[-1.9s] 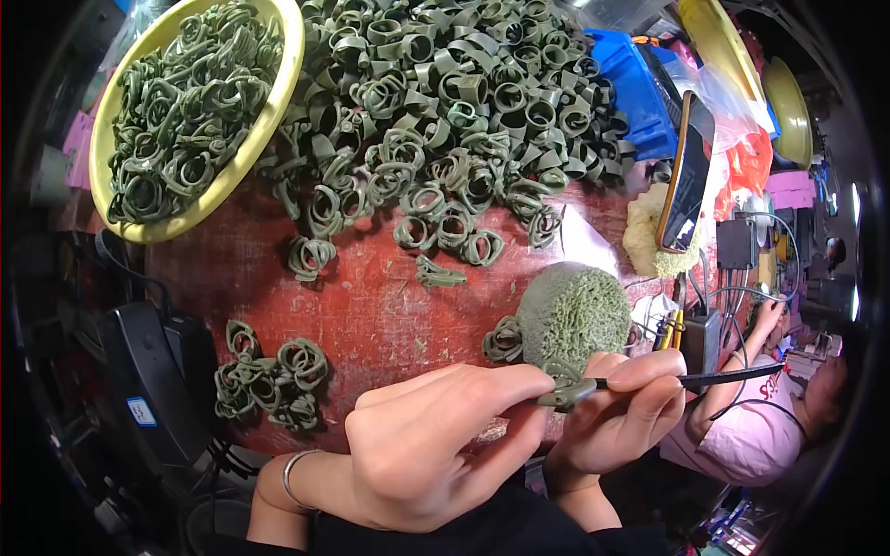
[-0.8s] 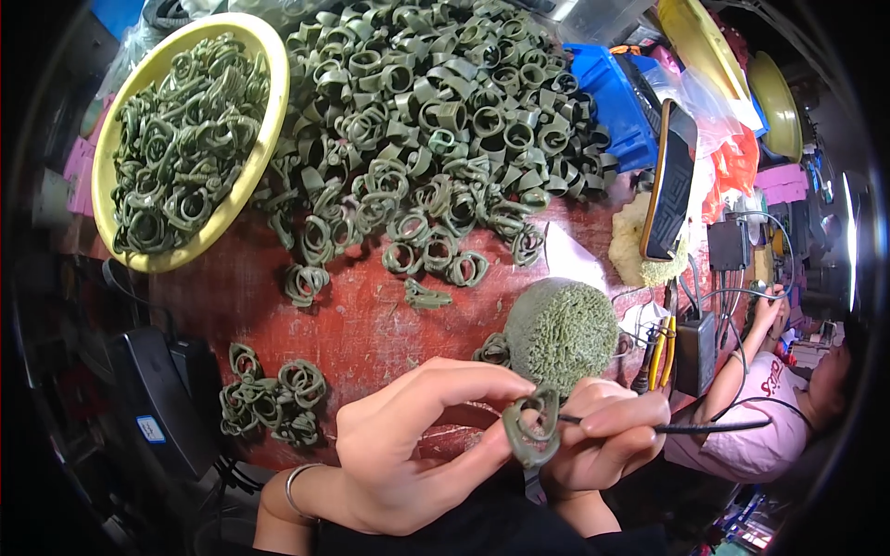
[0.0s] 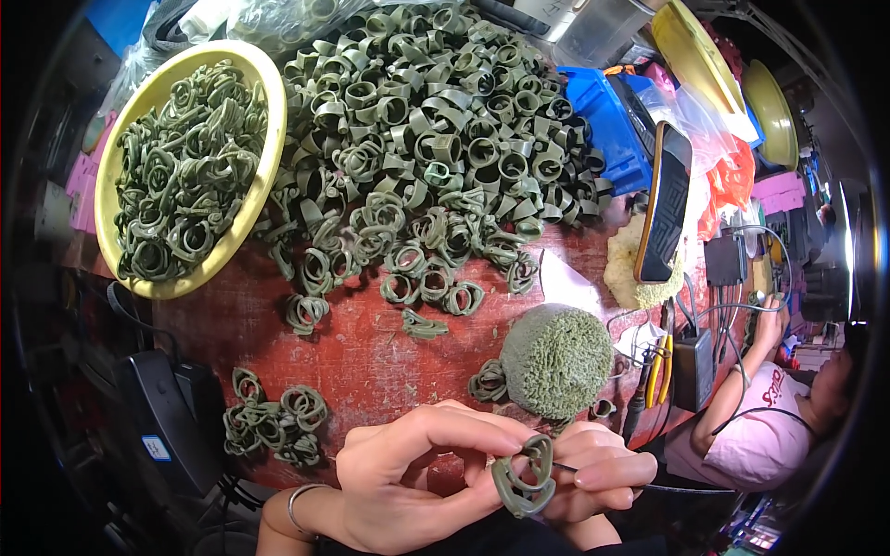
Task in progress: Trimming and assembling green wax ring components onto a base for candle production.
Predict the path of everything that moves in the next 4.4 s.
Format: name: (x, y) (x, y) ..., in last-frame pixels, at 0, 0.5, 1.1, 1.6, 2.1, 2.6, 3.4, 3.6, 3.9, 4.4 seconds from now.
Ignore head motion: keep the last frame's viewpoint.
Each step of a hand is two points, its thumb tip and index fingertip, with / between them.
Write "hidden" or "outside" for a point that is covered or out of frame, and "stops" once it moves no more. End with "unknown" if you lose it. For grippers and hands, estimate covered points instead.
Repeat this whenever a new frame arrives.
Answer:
thin black trimming knife: (641, 485) (635, 487) (631, 488) (621, 498) (639, 477) (645, 442) (630, 458) (642, 475) (638, 488) (639, 487)
left hand: (521, 469)/(504, 442) (522, 472)/(507, 447) (518, 462)/(501, 438) (517, 480)/(491, 452) (520, 479)/(498, 452) (546, 470)/(539, 435) (524, 468)/(524, 436) (522, 467)/(521, 438) (514, 473)/(521, 451) (519, 471)/(531, 455)
right hand: (585, 486)/(574, 473) (511, 462)/(548, 456) (586, 499)/(577, 475) (510, 470)/(543, 468) (625, 497)/(587, 463) (597, 453)/(560, 427) (614, 484)/(575, 468) (605, 513)/(566, 481) (586, 520)/(579, 479) (590, 516)/(592, 481)

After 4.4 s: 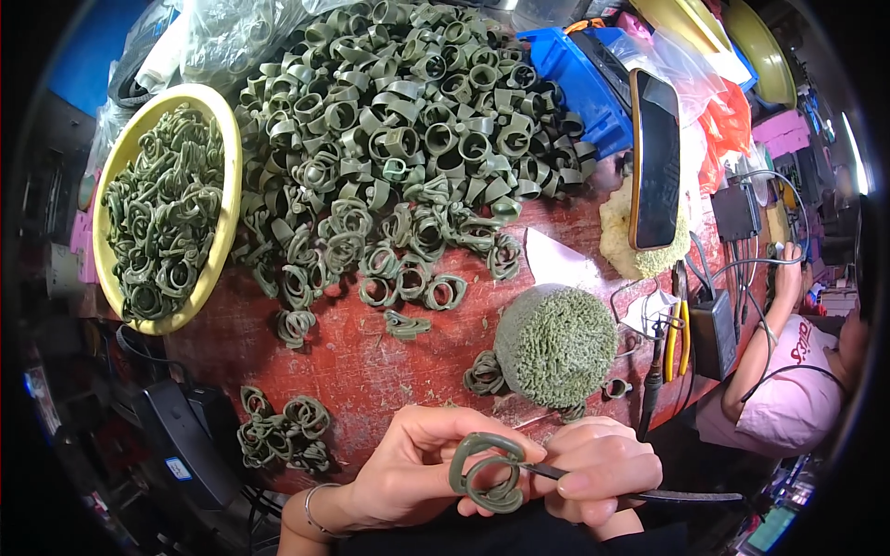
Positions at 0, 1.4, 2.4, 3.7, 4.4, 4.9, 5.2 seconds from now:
green wax ring piece: (488, 473) (508, 474) (517, 470) (516, 465) (494, 472) (489, 472) (484, 475)
thin black trimming knife: (629, 493) (651, 497) (623, 511) (682, 416) (625, 468) (608, 488) (595, 490)
left hand: (494, 474)/(516, 454) (504, 474)/(540, 459) (519, 477)/(542, 437) (527, 456)/(523, 425) (498, 459)/(478, 433) (480, 457)/(473, 443) (474, 452)/(464, 438)
right hand: (572, 524)/(574, 486) (601, 534)/(590, 495) (560, 509)/(564, 481) (668, 421)/(624, 395) (598, 480)/(587, 439) (566, 499)/(554, 464) (559, 497)/(548, 466)

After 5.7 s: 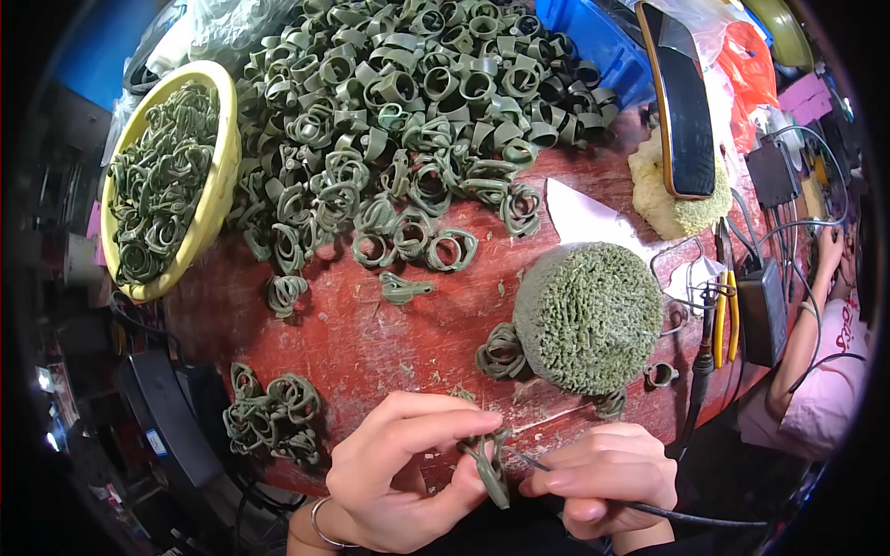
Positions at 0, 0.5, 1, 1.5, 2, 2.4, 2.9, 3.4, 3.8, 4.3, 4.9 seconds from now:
green wax ring piece: (489, 466) (481, 466) (481, 465) (482, 464) (482, 463) (480, 458) (481, 458) (502, 479) (488, 464) (516, 463) (500, 457)
thin black trimming knife: (640, 506) (602, 521) (608, 517) (595, 525) (624, 515) (589, 521) (572, 519) (683, 443) (558, 491) (592, 469) (610, 469)
left hand: (484, 451)/(495, 417) (491, 448)/(465, 411) (468, 451)/(475, 412) (466, 451)/(477, 412) (492, 443)/(468, 406) (484, 444)/(486, 411) (492, 439)/(479, 416) (496, 465)/(504, 442) (476, 453)/(471, 422) (463, 467)/(467, 425) (483, 480)/(454, 455)
right hand: (567, 513)/(562, 474) (506, 506)/(520, 481) (510, 499)/(520, 470) (508, 521)/(521, 480) (523, 512)/(524, 475) (516, 510)/(534, 483) (501, 491)/(505, 477) (644, 445)/(608, 419) (485, 509)/(517, 475) (530, 478)/(562, 442) (576, 474)/(605, 387)

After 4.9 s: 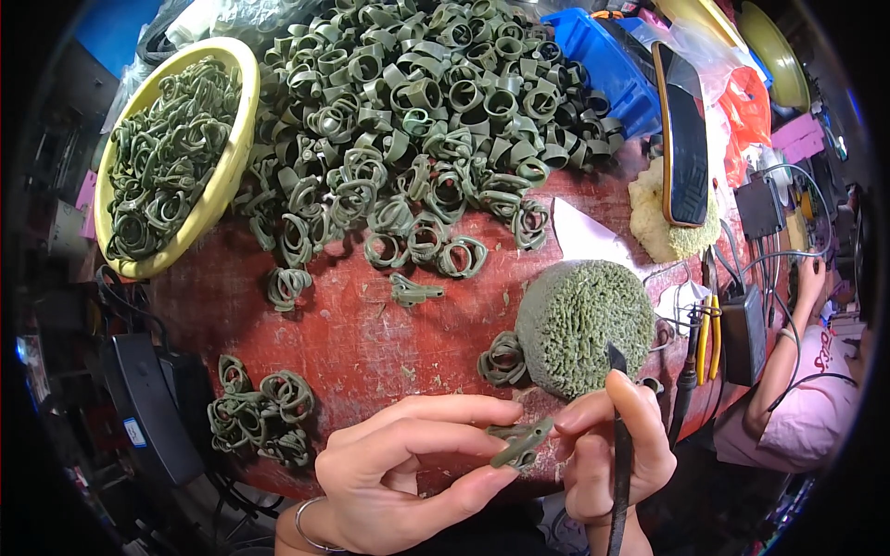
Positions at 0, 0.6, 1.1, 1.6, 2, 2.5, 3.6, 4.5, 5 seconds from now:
green wax ring piece: (521, 443) (518, 441) (519, 453) (516, 453) (518, 449) (523, 454) (523, 451) (500, 464) (530, 435)
thin black trimming knife: (622, 452) (643, 469) (647, 433) (648, 436) (649, 429) (647, 412) (651, 429) (643, 439) (577, 474)
left hand: (504, 467)/(479, 442) (501, 465)/(497, 435) (503, 467)/(482, 442) (500, 470)/(481, 443) (504, 464)/(486, 437) (498, 463)/(494, 439) (517, 454)/(501, 432) (513, 451)/(501, 412) (486, 456)/(501, 407)
right hand: (592, 456)/(615, 380) (626, 479)/(608, 433) (645, 455)/(596, 439) (634, 463)/(594, 439) (645, 448)/(601, 435) (648, 427)/(594, 431) (639, 437)/(598, 431) (626, 452)/(588, 437) (507, 468)/(532, 458)

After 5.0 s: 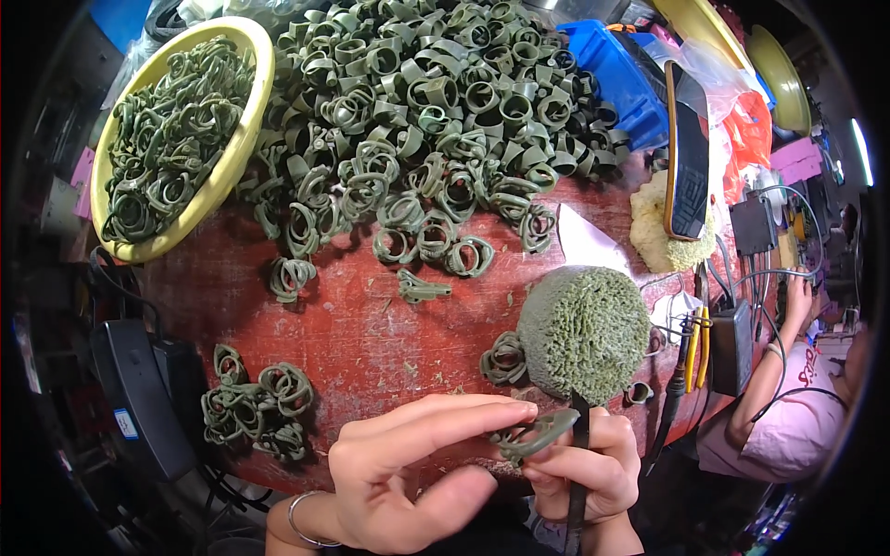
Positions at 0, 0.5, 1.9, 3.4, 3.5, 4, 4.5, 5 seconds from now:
green wax ring piece: (535, 435) (513, 431) (526, 444) (527, 447) (528, 447) (527, 449) (536, 452) (536, 453)
thin black trimming knife: (578, 473) (640, 475) (640, 457) (643, 455) (645, 455) (644, 445) (652, 453) (649, 460)
left hand: (494, 455)/(508, 407) (485, 450)/(467, 421) (499, 460)/(502, 432) (496, 463)/(505, 433) (497, 461)/(504, 434) (505, 459)/(504, 427) (508, 469)/(520, 440) (506, 466)/(514, 439)
right hand: (510, 466)/(536, 457) (593, 484)/(594, 432) (613, 477)/(596, 442) (627, 475)/(600, 445) (629, 474)/(599, 446) (628, 466)/(599, 445) (634, 465)/(605, 446) (626, 481)/(601, 455)

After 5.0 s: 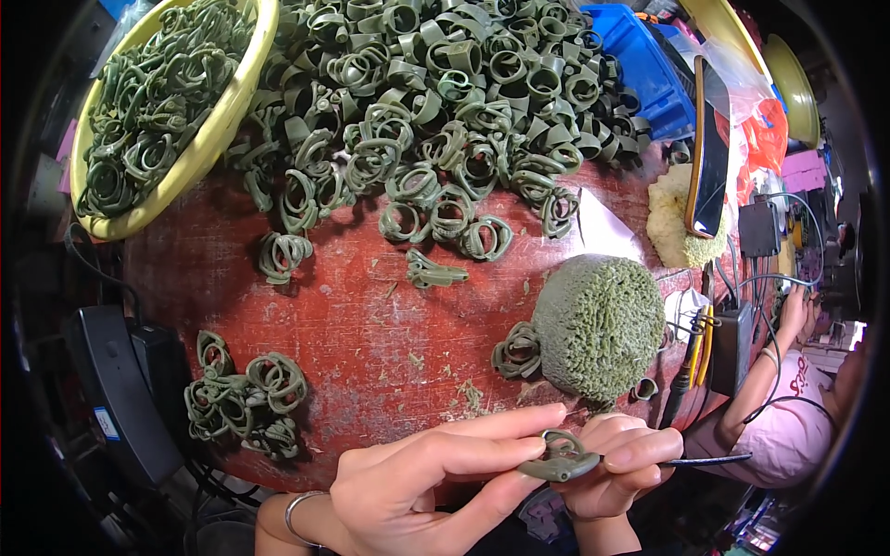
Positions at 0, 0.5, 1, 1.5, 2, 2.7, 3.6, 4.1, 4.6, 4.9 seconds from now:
green wax ring piece: (560, 459) (557, 463) (557, 464) (548, 473) (552, 473) (554, 477) (560, 472) (563, 469) stops
thin black trimming knife: (667, 463) (664, 470) (669, 475) (666, 477) (666, 483) (656, 496) (669, 452) (660, 454) (659, 467) (657, 462)
right hand: (647, 485)/(617, 456) (635, 493)/(610, 459) (639, 499)/(613, 465) (622, 504)/(600, 466) (620, 518)/(598, 484) (598, 520)/(597, 482) (651, 489)/(616, 463) (635, 491)/(612, 452) (631, 498)/(614, 456) (625, 486)/(596, 449)

